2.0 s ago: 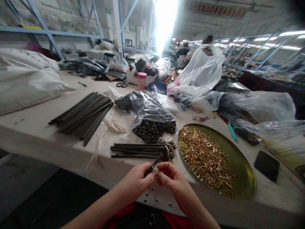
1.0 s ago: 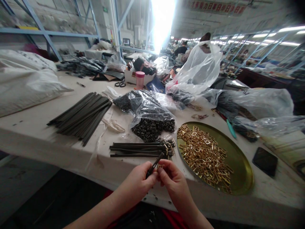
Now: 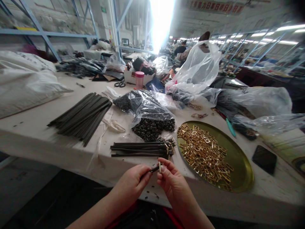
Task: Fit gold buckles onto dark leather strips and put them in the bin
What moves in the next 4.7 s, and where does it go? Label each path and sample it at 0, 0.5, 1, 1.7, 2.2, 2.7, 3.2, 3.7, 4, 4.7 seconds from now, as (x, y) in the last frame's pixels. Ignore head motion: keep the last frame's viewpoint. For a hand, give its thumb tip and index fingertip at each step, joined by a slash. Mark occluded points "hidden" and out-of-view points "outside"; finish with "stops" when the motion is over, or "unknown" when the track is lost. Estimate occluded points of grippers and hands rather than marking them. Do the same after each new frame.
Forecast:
dark leather strip: (153, 170) (157, 170) (155, 176) (152, 173) (152, 175) (153, 179) (153, 177) (155, 174) (152, 157) (153, 150)
gold buckle: (160, 167) (155, 174) (154, 179) (155, 174) (157, 175) (155, 176) (155, 174) hidden hidden hidden
small black keeper loop: hidden hidden hidden hidden hidden hidden hidden hidden (162, 132) (162, 149)
left hand: (153, 173)/(153, 182) (156, 176)/(155, 181) (156, 178)/(150, 182) (155, 176)/(151, 178) (157, 177)/(152, 183) (153, 182)/(154, 187) (151, 180)/(152, 170) (156, 175)/(155, 177) (154, 156)/(151, 160) (155, 150)/(154, 154)
right hand: (161, 167)/(159, 161) (157, 171)/(156, 171) (163, 182)/(159, 178) (159, 175)/(160, 174) (160, 177)/(160, 179) (165, 180)/(158, 173) (160, 177)/(157, 170) (156, 164)/(155, 165) (163, 132)/(162, 133) (164, 147)/(165, 144)

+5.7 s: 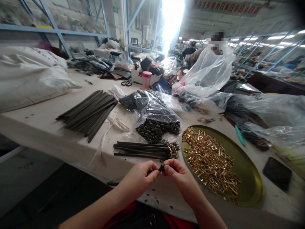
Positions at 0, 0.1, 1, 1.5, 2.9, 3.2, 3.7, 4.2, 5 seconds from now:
dark leather strip: (155, 170) (155, 171) (158, 177) (158, 185) (159, 187) (158, 192) (157, 181) (152, 148) hidden
gold buckle: hidden hidden hidden (164, 178) (173, 183) (169, 191) (162, 183) (170, 147) hidden
left hand: (158, 172)/(156, 176) (156, 172)/(156, 177) (154, 180)/(159, 171) (157, 178)/(154, 167) (157, 193)/(155, 189) (158, 196)/(157, 193) (156, 186)/(159, 176) (147, 155)/(152, 143) (141, 158)/(145, 152)
right hand: (165, 166)/(165, 169) (163, 169)/(164, 171) (167, 177)/(158, 179) (161, 181)/(155, 173) (164, 179)/(164, 185) (160, 189)/(160, 194) (166, 178)/(156, 178) (170, 148)/(173, 140) (157, 190)/(152, 183)

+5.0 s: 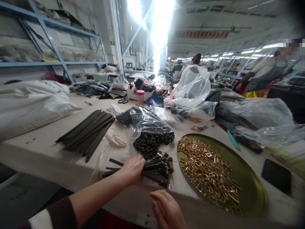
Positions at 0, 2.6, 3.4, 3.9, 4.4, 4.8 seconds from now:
dark leather strip: hidden hidden (95, 146) (132, 165) (154, 192) (156, 188)
left hand: (138, 173)/(142, 167) (133, 172)/(141, 171) (102, 138)/(99, 137) (116, 171)/(120, 172) (157, 197)/(156, 193) (159, 187)/(157, 185)
right hand: (155, 206)/(149, 198) (175, 183)/(171, 174) unknown

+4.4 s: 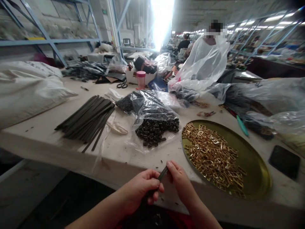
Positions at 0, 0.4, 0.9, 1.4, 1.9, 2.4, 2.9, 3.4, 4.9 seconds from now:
dark leather strip: (158, 180) (160, 175) (158, 172) (158, 182) (154, 178) (152, 171) (147, 162) (145, 169) (165, 168)
small black keeper loop: hidden hidden hidden hidden hidden hidden hidden (166, 142) (172, 164)
left hand: (162, 185)/(161, 181) (165, 176)/(162, 173) (161, 175)/(159, 171) (160, 184)/(159, 179) (154, 182)/(158, 179) (154, 173)/(154, 171) (152, 155)/(153, 160) (152, 162)/(151, 163) (162, 170)/(163, 163)
right hand: (166, 162)/(170, 173) (163, 162)/(160, 174) (163, 164)/(161, 170) (164, 174)/(160, 180) (164, 168)/(162, 170) (168, 153)/(166, 153) (169, 142)/(167, 141) (166, 143)/(167, 145) (171, 165)/(170, 164)

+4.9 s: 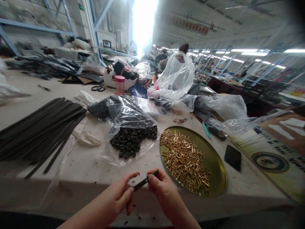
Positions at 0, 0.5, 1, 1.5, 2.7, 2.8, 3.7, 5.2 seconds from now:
dark leather strip: (141, 184) (140, 174) (135, 173) (128, 184) (124, 179) (124, 182) (126, 187) (126, 188)
gold buckle: hidden (166, 150) (164, 157) (135, 187) (134, 184) (134, 186) (131, 195) (135, 193)
left hand: (137, 187)/(140, 177) (140, 179)/(139, 186) (137, 181)/(138, 184) (135, 189)/(133, 195) (133, 188)/(133, 190) (133, 190)/(133, 192) (128, 193)/(122, 202) (131, 199)/(132, 200)
right hand: (147, 180)/(146, 178) (167, 152)/(167, 152) (164, 155)/(165, 157) (135, 188)/(137, 187) (132, 189)/(134, 194) (132, 191)/(135, 193) (134, 194)/(129, 197) (131, 196)/(134, 197)

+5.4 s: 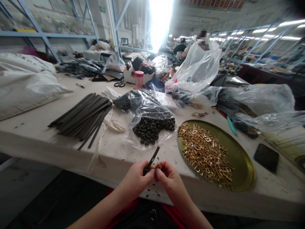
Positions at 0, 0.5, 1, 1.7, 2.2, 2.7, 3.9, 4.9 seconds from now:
dark leather strip: (150, 163) (150, 164) (149, 163) (152, 171) (151, 172) (148, 167) (150, 164) (151, 169)
left hand: (154, 171)/(154, 173) (155, 170)/(155, 172) (150, 167)/(149, 177) (149, 176)/(150, 184) (149, 178)/(148, 186) (154, 170)/(154, 174) (155, 167)/(156, 173) (149, 172)/(150, 178)
right hand: (155, 169)/(156, 170) (157, 170)/(158, 170) (163, 164)/(162, 165) (162, 164)/(162, 166) (162, 165)/(164, 165) (155, 170)/(156, 169) (158, 168)/(158, 168) (159, 165)/(158, 163)

